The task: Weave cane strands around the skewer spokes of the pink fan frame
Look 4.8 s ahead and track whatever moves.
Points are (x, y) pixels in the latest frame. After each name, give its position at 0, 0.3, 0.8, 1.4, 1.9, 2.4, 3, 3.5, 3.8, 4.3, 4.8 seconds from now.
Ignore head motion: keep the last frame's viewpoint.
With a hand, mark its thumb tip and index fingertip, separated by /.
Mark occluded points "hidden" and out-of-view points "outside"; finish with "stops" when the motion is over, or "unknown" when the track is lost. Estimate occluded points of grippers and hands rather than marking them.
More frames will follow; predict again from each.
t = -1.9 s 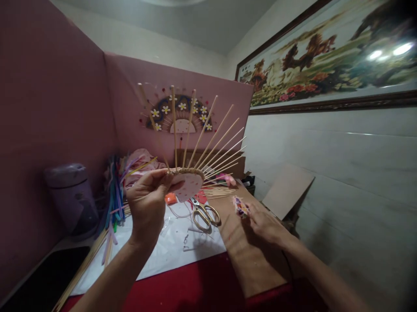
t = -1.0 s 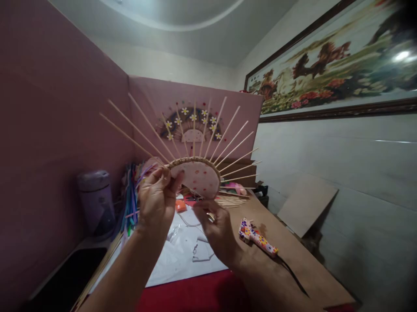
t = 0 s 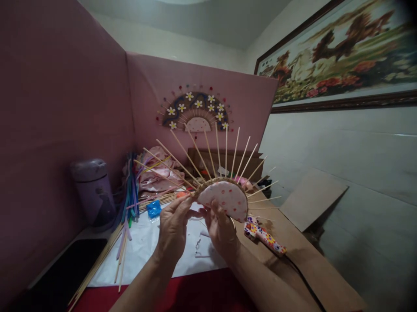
left hand: (194, 198)/(197, 195) (194, 200)/(198, 195) (194, 199)/(196, 195) (191, 199)/(193, 196) (188, 199)/(189, 202) (187, 200)/(185, 202) (190, 198)/(189, 197) (191, 199)/(190, 196) (189, 198)/(189, 196) (190, 198)/(187, 200) (188, 198)/(185, 200)
right hand: (215, 200)/(205, 194) (213, 200)/(204, 196) (212, 203)/(206, 201) (208, 206)/(208, 203) (206, 208)/(205, 206) (204, 208)/(204, 209) (206, 207)/(204, 207) (210, 202)/(205, 193) (209, 203)/(201, 196) (209, 203)/(201, 197) (207, 206)/(202, 199)

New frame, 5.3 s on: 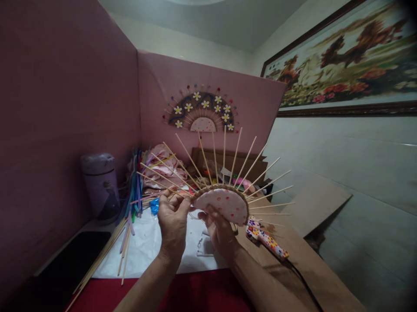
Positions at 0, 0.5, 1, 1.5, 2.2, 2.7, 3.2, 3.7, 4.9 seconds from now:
pink fan frame with skewer spokes: (222, 204) (220, 202) (228, 197) (241, 193) (237, 194) (233, 195) (232, 196) (236, 194) (220, 186)
left hand: (191, 193)/(178, 188) (189, 197)/(179, 185) (173, 188)/(169, 193) (183, 192)/(178, 200) (194, 193)/(192, 209) (197, 201)/(204, 196) (192, 198)/(192, 208) (198, 196)/(195, 201) (206, 177)/(208, 177)
right hand: (209, 208)/(207, 201) (210, 206)/(207, 199) (220, 197)/(217, 195) (234, 189)/(228, 187) (228, 193)/(224, 187) (222, 197)/(222, 193) (221, 198)/(220, 192) (224, 195)/(225, 192) (209, 207)/(209, 207)

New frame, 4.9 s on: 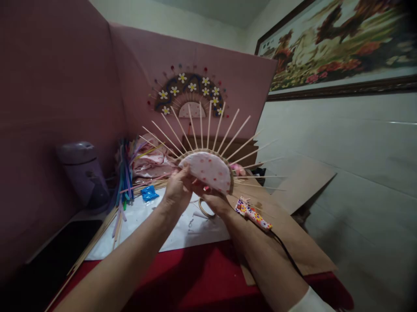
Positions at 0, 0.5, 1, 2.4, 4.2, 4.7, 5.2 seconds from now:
pink fan frame with skewer spokes: (206, 170) (181, 173) (172, 166) (184, 171) (173, 167) (167, 164) (166, 165)
bamboo skewer: hidden (232, 214) (235, 211) (232, 188) hidden hidden hidden
left hand: (190, 161)/(193, 161) (167, 164)/(166, 158) (162, 161)/(158, 156) (174, 166)/(173, 167) (168, 171)/(160, 166) (164, 169)/(153, 164) (162, 169)/(152, 165)

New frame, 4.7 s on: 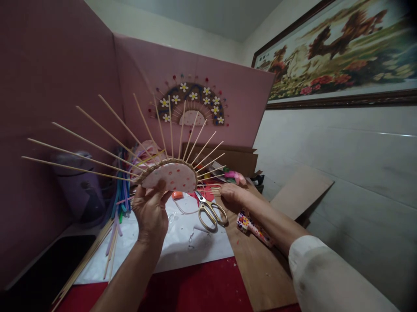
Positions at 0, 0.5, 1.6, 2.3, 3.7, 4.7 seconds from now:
pink fan frame with skewer spokes: (169, 176) (168, 177) hidden (195, 186) (200, 187) (191, 185)
bamboo skewer: hidden (227, 179) (172, 196) (208, 192) (211, 192) (224, 210)

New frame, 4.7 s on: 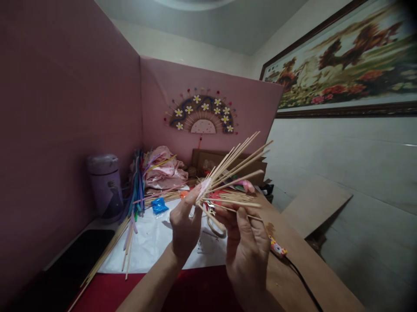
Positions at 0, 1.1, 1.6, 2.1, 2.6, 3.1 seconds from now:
bamboo skewer: (236, 211) (235, 211) (230, 204) (222, 196) stops
left hand: (201, 203)/(202, 188) (204, 208)/(210, 198) (205, 207)/(206, 196) (201, 201)/(197, 200) (199, 198)/(191, 202) (199, 195)/(191, 190)
right hand: (240, 210)/(236, 206) (238, 202)/(236, 205) (236, 196)/(235, 202) (230, 187)/(226, 195) (230, 187)/(228, 195) (232, 189)/(230, 194)

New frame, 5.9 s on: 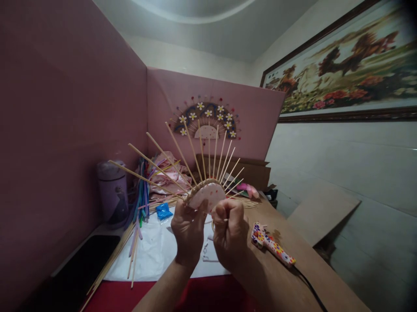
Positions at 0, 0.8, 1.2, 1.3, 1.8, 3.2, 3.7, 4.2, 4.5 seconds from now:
bamboo skewer: (229, 198) (217, 246) (230, 244) (233, 243) (245, 242) (268, 220) stops
right hand: (218, 211)/(218, 211) (203, 234)/(202, 222) (209, 225)/(207, 217) (211, 225)/(208, 217) (218, 225)/(214, 230) (248, 219)/(245, 226) (249, 215)/(246, 226) (251, 221)/(246, 225) (250, 222)/(248, 224)

